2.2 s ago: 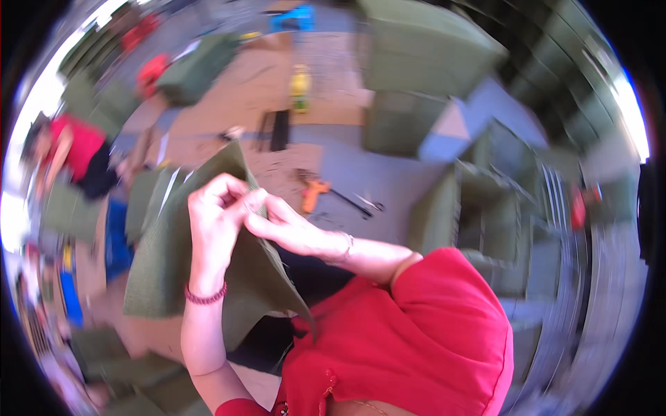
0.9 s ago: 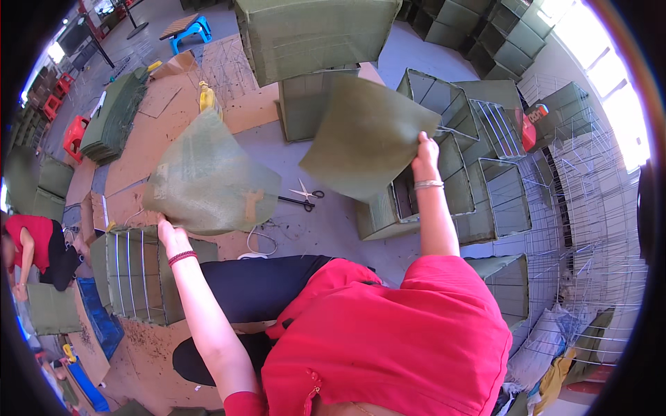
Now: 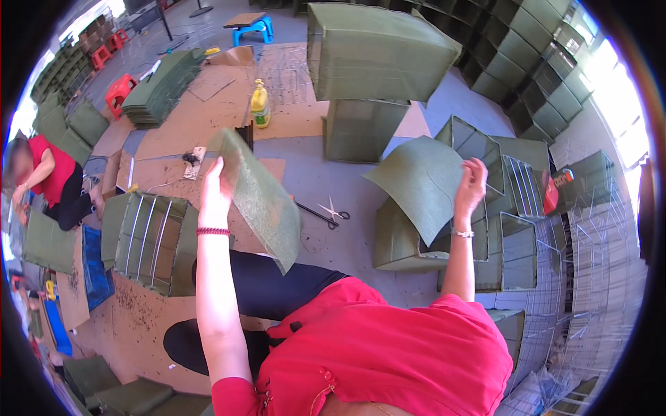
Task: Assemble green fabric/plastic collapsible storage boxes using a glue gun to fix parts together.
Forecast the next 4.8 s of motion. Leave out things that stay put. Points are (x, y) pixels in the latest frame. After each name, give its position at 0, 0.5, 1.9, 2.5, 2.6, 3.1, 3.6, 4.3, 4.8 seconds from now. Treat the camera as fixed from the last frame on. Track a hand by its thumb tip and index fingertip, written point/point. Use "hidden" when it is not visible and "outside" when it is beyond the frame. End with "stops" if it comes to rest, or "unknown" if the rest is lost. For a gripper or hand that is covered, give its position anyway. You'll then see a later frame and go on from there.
green fabric sheet: (260, 200) (229, 209) (160, 241) (158, 241) (152, 242) (149, 240) (148, 241) (154, 242) (154, 242)
green fabric sheet: (419, 182) (402, 162) stops
left hand: (219, 158)/(226, 153) (168, 186)/(171, 180) (115, 278)/(116, 275) (117, 279)/(124, 282) (122, 283)/(129, 287) (136, 287)/(135, 292) (133, 290)/(134, 292) (150, 292)/(148, 297) (149, 289)/(150, 294)
right hand: (466, 167)/(471, 160) (273, 145)/(261, 155) (148, 184)/(154, 183) (151, 178)/(163, 179) (157, 179)/(169, 182) (176, 181)/(181, 183) (176, 178)/(181, 178) (186, 186)/(191, 186) (185, 185)/(191, 187)

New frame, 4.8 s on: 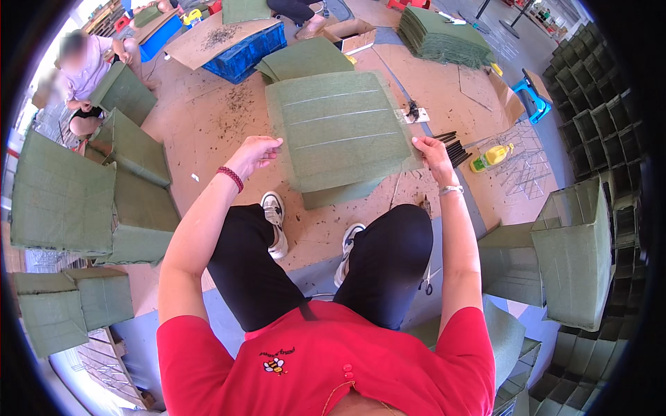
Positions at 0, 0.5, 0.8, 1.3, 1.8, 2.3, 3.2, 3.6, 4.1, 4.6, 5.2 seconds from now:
left hand: (282, 141)/(277, 144) (278, 130)/(274, 134) (269, 104)/(267, 111) (272, 92)/(272, 95) (269, 90)/(268, 92) (270, 92)/(269, 93) (266, 91)/(266, 95) (266, 116)/(262, 122) (312, 191)/(316, 185) (305, 168)/(308, 165) (295, 179)/(298, 177)
right hand: (412, 138)/(412, 145) (403, 126)/(403, 130) (400, 102)/(399, 109) (378, 76)/(381, 78) (376, 76)/(378, 78) (377, 76)/(378, 79) (384, 75)/(385, 80) (418, 136)/(412, 146) (419, 151)/(418, 156) (419, 143)/(419, 149) (417, 151)/(416, 156)

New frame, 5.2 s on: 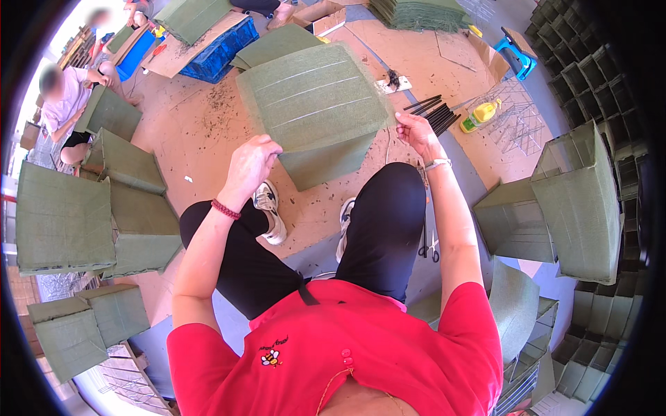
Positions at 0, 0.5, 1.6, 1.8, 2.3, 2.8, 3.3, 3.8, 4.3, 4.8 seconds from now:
green fabric sheet: (312, 99) (314, 102) (330, 98) (327, 104) (319, 104) (321, 99) (330, 97) (318, 95) stops
green fabric wire-frame box: (316, 125) (316, 125) (331, 113) (326, 113) (317, 112) stops
orange glue gun: (410, 178) (410, 178) (410, 178) (410, 178) (410, 178) (410, 178) (426, 186) (434, 173) (437, 95) (424, 88)
left hand: (275, 156)/(277, 154) (252, 158)/(251, 155) (270, 113)/(275, 118) (231, 92)/(242, 99) (237, 118)/(247, 116) (241, 125)/(243, 125) (270, 141)/(285, 152) (329, 149)/(333, 159) (342, 151)/(346, 152) (344, 153)/(347, 153)
right hand: (397, 114)/(397, 119) (403, 117)/(400, 123) (391, 117)/(388, 106) (389, 122)/(388, 107) (382, 99)/(378, 88) (413, 204)/(410, 203) (399, 190)/(401, 197) (414, 193)/(418, 191) (421, 130)/(427, 125) (416, 119)/(426, 114)

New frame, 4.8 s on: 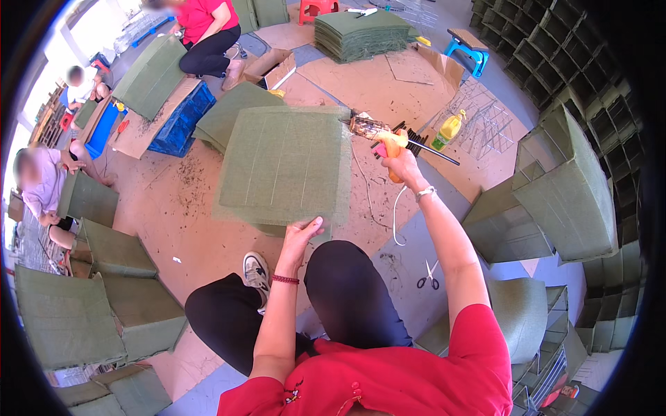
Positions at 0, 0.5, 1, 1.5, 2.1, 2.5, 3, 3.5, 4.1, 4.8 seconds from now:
orange glue gun: (384, 137) (385, 154) (402, 159) (381, 165) (378, 216) (377, 230) (376, 239) (377, 195) (377, 131) (377, 170)
right hand: (383, 163)/(393, 153) (389, 180)/(398, 171) (402, 182)/(411, 176) (387, 186)/(396, 176) (392, 228)/(400, 212) (391, 235)/(400, 220) (395, 244)/(401, 229) (387, 210)/(395, 201) (381, 156)/(390, 149) (383, 194)/(392, 184)

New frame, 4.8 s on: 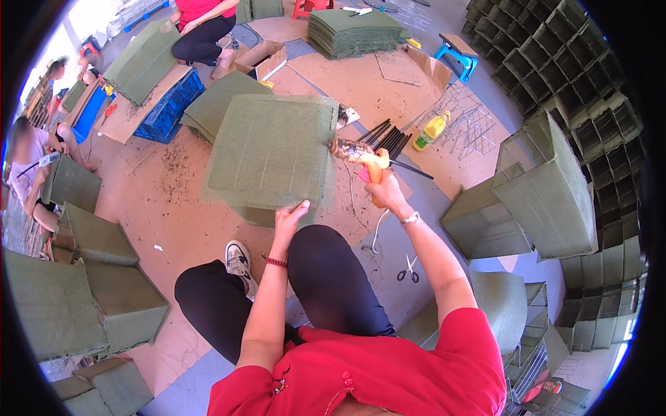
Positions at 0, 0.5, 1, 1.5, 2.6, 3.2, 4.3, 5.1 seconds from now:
green fabric sheet: (273, 151) (276, 150) (276, 149) (274, 144) (282, 152) (290, 154) stops
green fabric wire-frame box: (273, 163) (273, 163) (273, 163) (273, 163) (284, 166) (293, 169) stops
orange glue gun: (367, 157) (372, 170) (373, 155) (370, 154) (363, 178) (400, 209) (402, 215) (410, 216)
left hand: (306, 204)/(309, 203) (307, 201)/(309, 200) (308, 201)/(311, 200) (304, 198)/(307, 197) (232, 175)/(233, 185) (222, 128)/(222, 141) (222, 123)/(223, 127) (226, 132)/(227, 143)
right hand: (368, 186)/(376, 177) (371, 196)/(381, 187) (370, 181)/(380, 175) (367, 179)/(378, 172) (349, 194)/(349, 182) (381, 223)/(390, 207) (387, 233)/(393, 220) (394, 243)/(399, 222)

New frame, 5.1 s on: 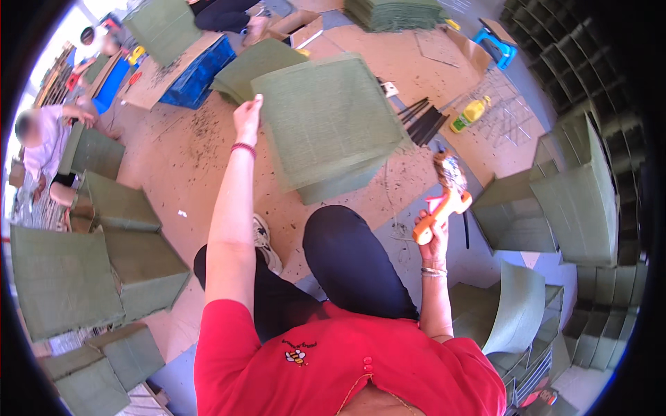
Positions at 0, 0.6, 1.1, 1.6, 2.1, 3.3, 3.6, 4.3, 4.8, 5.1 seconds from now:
green fabric sheet: (328, 120) (327, 116) (325, 117) (327, 109) stops
orange glue gun: (450, 198) (438, 209) (427, 206) (435, 214) (409, 209) (343, 206) (343, 206) (336, 208) (341, 205) (346, 206)
left hand: (262, 97)/(262, 109) (265, 116)/(263, 131) (276, 171)/(265, 175) (309, 167)/(319, 157) (313, 151)/(314, 149) (310, 150)/(310, 144) stops
right hand: (432, 224)/(437, 203) (421, 229)/(428, 205) (413, 232)/(417, 205) (420, 233)/(425, 209) (395, 224)/(396, 208) (336, 227)/(340, 212) (335, 226)/(340, 212) (331, 224)/(337, 212) (335, 224)/(340, 212) (338, 225)/(344, 214)

